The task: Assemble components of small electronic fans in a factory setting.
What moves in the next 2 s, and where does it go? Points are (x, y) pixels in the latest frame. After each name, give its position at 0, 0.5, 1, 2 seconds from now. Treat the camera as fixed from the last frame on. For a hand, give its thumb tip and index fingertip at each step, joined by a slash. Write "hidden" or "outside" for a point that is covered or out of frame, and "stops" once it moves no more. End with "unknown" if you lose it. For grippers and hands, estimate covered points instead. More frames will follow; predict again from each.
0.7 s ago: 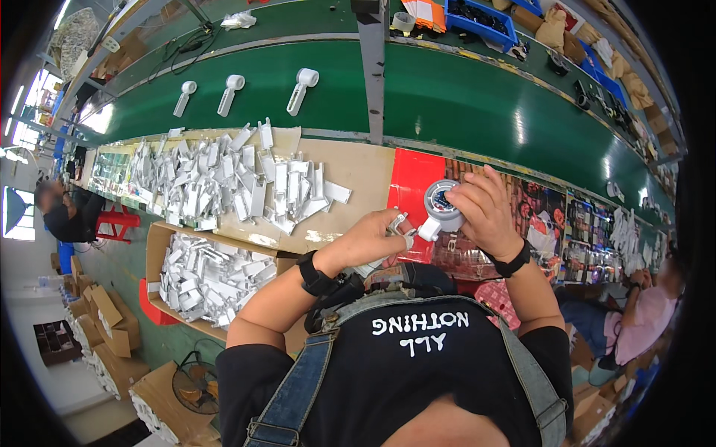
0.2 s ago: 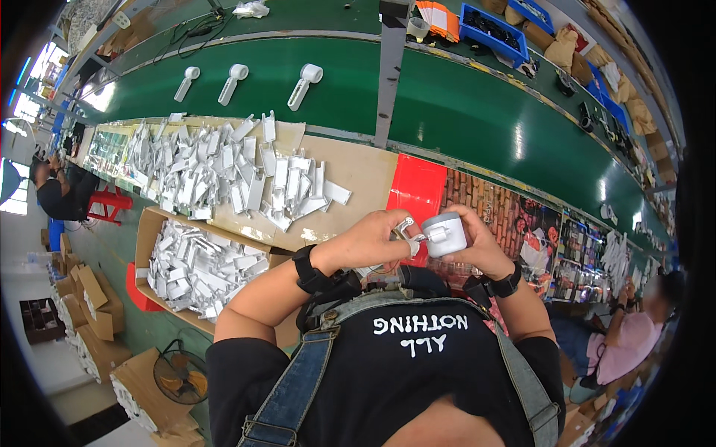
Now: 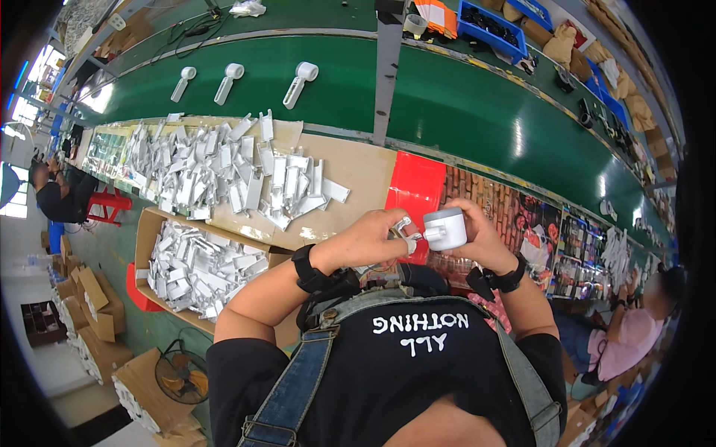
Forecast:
white round fan head: (444, 229) (453, 221) (439, 229) (337, 238)
white plastic fan handle: (403, 232) (402, 235) (399, 239) (320, 262)
left hand: (411, 246)/(411, 240) (409, 246)/(408, 239) (401, 250)/(397, 231) (323, 261)/(321, 254)
right hand: (445, 256)/(446, 208) (459, 236)/(455, 208) (446, 252)/(438, 210) (346, 253)/(326, 221)

